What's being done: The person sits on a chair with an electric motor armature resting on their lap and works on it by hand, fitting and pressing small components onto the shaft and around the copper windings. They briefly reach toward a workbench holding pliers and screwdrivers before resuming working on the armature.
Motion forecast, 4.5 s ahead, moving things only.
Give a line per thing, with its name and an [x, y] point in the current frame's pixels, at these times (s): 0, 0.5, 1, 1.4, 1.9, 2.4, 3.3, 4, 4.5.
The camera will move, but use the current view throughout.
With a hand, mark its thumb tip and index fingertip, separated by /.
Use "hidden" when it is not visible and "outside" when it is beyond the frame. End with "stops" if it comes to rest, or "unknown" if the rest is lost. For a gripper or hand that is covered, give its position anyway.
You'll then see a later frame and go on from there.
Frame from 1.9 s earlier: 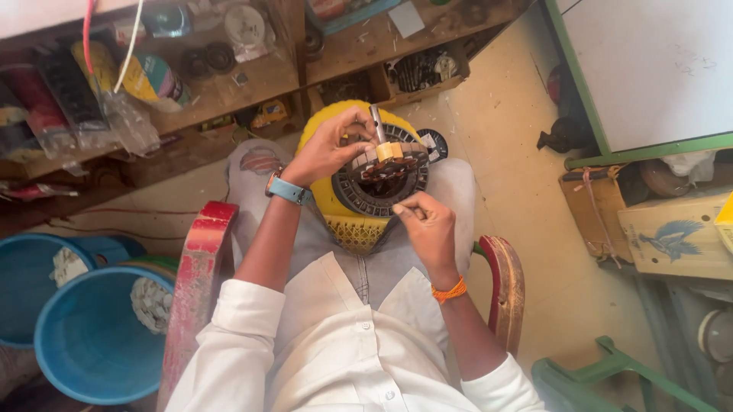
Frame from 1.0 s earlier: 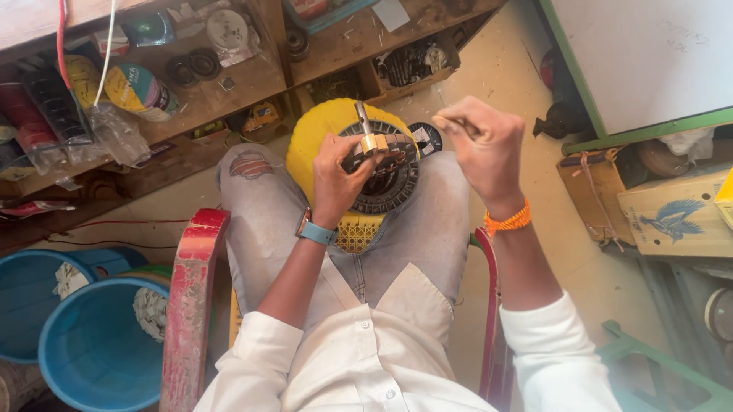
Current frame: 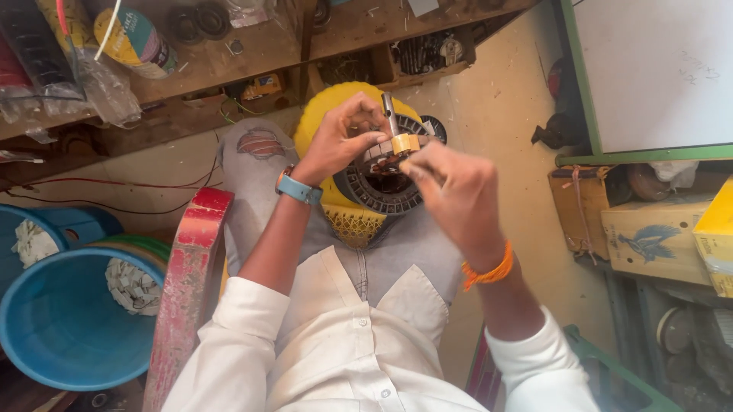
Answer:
motor armature with steel shaft and copper windings: [399, 151] [411, 171] [416, 172] [410, 170] [406, 167] [403, 166] [408, 174] [402, 168] [404, 174]
thin copper wire: [401, 162] [415, 211] [480, 191] [449, 145] [387, 108] [402, 186] [447, 172] [393, 129] [394, 194]
left hand: [386, 139]/[378, 123] [399, 154]/[398, 138] [413, 182]/[402, 154] [409, 177]/[395, 156] [372, 139]/[374, 127] [390, 154]/[397, 141] [408, 180]/[398, 157] [392, 149]/[385, 105] [388, 163]/[398, 124]
right hand: [410, 165]/[413, 162] [421, 218]/[424, 222] [484, 195]/[487, 199] [460, 141]/[459, 144] [387, 102]/[390, 98] [406, 191]/[409, 188] [460, 171]/[460, 169] [398, 124]/[403, 117] [399, 202]/[403, 201]

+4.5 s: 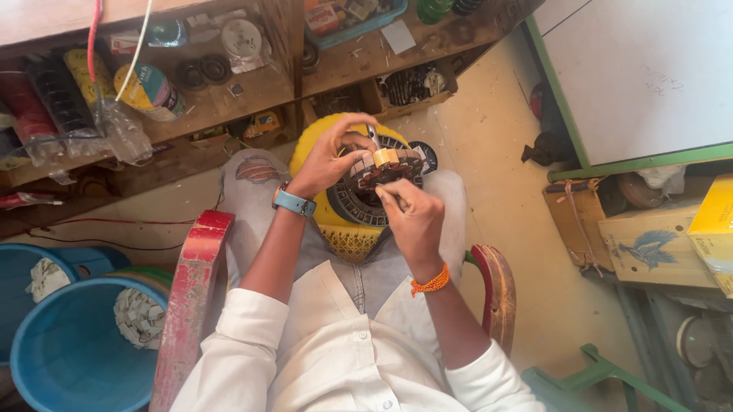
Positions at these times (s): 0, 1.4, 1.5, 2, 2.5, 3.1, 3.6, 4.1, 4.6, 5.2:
thin copper wire: [378, 184] [374, 123] [379, 146] [419, 194] [411, 142] [367, 112] [402, 181] [450, 164] [383, 113] [374, 157]
left hand: [370, 156]/[377, 120] [368, 145]/[358, 116] [371, 148]/[363, 113] [376, 167]/[379, 148] [393, 170]/[380, 150] [370, 140]/[361, 117] [373, 154]/[374, 125] [395, 172]/[384, 151] [392, 169]/[380, 149] [368, 148]/[360, 114]
right hand: [383, 192]/[387, 191] [381, 117]/[386, 117] [386, 145]/[389, 144] [423, 195]/[422, 199] [415, 140]/[421, 140] [365, 106]/[374, 100] [405, 185]/[411, 189] [457, 164]/[461, 170] [389, 110]/[399, 109] [377, 159]/[385, 155]

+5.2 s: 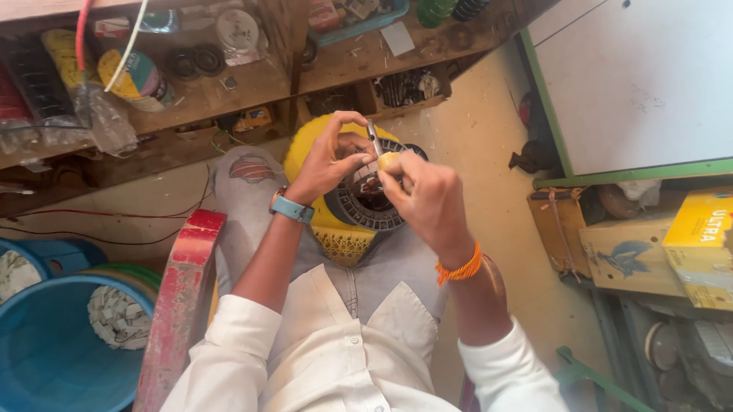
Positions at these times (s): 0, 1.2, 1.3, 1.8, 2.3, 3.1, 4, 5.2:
motor armature with steel shaft and copper windings: [377, 169] [395, 171] [396, 171] [378, 172] [399, 178] [395, 170] [397, 178] [384, 170]
thin copper wire: [380, 171] [402, 115] [387, 114] [388, 166] [430, 200] [382, 120] [419, 198] [381, 135]
left hand: [371, 158]/[364, 123] [397, 178]/[388, 160] [401, 179]/[385, 144] [373, 161]/[377, 122] [387, 197]/[390, 162] [391, 174]/[375, 128] [382, 172]/[388, 151] [368, 149]/[355, 115]
right hand: [383, 173]/[391, 169] [408, 115]/[417, 114] [394, 109]/[402, 106] [397, 167]/[405, 167] [432, 201]/[434, 206] [387, 115]/[395, 109] [422, 201]/[424, 208] [385, 134]/[395, 131]

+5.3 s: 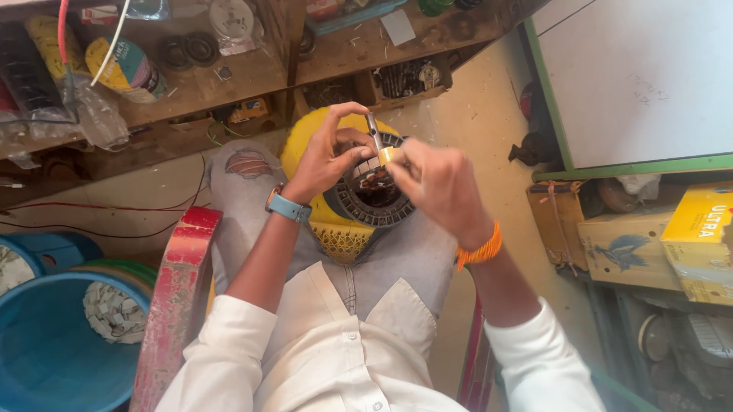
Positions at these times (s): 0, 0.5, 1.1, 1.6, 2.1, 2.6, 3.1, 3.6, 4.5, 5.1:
motor armature with steel shaft and copper windings: [376, 167] [397, 173] [397, 168] [389, 168] [395, 176] [396, 169] [392, 169] [387, 168] [394, 169] [385, 169]
thin copper wire: [387, 165] [430, 191] [399, 123] [383, 134] [404, 200] [427, 163] [380, 126] [389, 183] [408, 143] [387, 144]
left hand: [369, 153]/[362, 112] [389, 198]/[386, 159] [397, 176]/[388, 155] [379, 152]/[372, 104] [385, 160]/[388, 148] [399, 175]/[389, 157] [358, 137]/[367, 115] [370, 159]/[371, 119] [397, 175]/[386, 154] [375, 150]/[365, 120]
right hand: [392, 167]/[401, 165] [434, 191]/[436, 199] [401, 121]/[414, 121] [391, 134]/[398, 130] [407, 201]/[410, 205] [435, 164]/[441, 165] [380, 120]/[389, 116] [394, 188]/[402, 189] [412, 144]/[425, 148] [395, 146]/[403, 144]

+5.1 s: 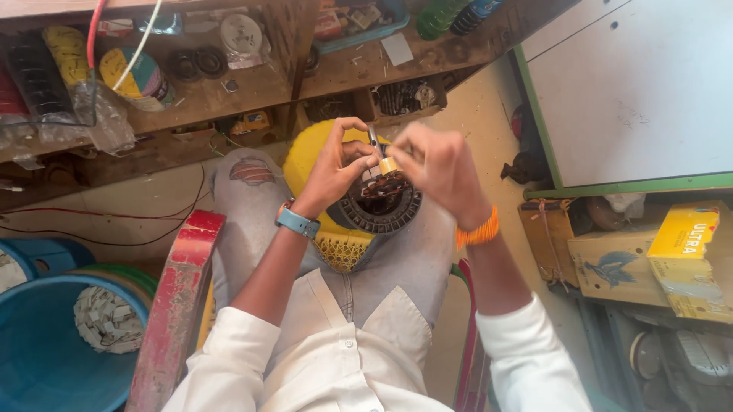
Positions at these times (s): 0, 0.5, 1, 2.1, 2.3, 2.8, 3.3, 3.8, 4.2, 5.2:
motor armature with steel shaft and copper windings: [385, 176] [395, 181] [394, 177] [392, 181] [399, 183] [396, 178] [391, 177] [394, 180] [401, 186] [391, 178]
thin copper wire: [387, 151] [410, 207] [435, 175] [398, 209] [427, 209] [410, 146] [378, 122] [409, 204] [444, 213] [375, 125]
left hand: [375, 158]/[366, 128] [384, 162]/[384, 155] [398, 187]/[385, 164] [379, 159]/[376, 154] [396, 204]/[390, 168] [399, 185]/[388, 168] [375, 158]/[363, 137] [378, 168]/[375, 155] [392, 199]/[388, 164] [375, 161]/[364, 130]
right hand: [395, 153]/[403, 151] [413, 209]/[414, 215] [443, 177]/[445, 176] [402, 213]/[406, 218] [430, 209]/[431, 214] [415, 146]/[425, 146] [385, 120]/[395, 117] [411, 207]/[414, 212] [447, 213]/[449, 219] [378, 119]/[384, 115]

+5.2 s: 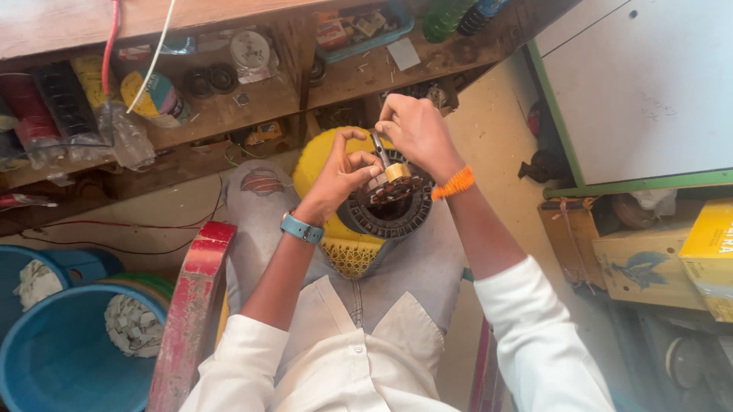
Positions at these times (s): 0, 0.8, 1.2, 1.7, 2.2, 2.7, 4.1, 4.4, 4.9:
motor armature with steel shaft and copper windings: [395, 183] [404, 189] [402, 182] [397, 181] [399, 183] [401, 184] [390, 196] [388, 225] [393, 219]
thin copper wire: [377, 130] [451, 221] [443, 155] [380, 124] [414, 190] [409, 203] hidden hidden hidden
left hand: [379, 167]/[367, 136] [402, 207]/[395, 176] [402, 187]/[393, 168] [361, 150]/[362, 147] [374, 172]/[356, 120] [384, 174]/[383, 125] [384, 209]/[379, 185] [371, 240]/[387, 216] [378, 234]/[383, 212]
right hand: [379, 123]/[386, 119] [455, 222]/[457, 229] [449, 151]/[455, 153] [377, 119]/[388, 113] [419, 194]/[427, 199] [413, 207]/[421, 211] [422, 224]/[425, 211] [413, 245]/[420, 232] [414, 239]/[415, 228]

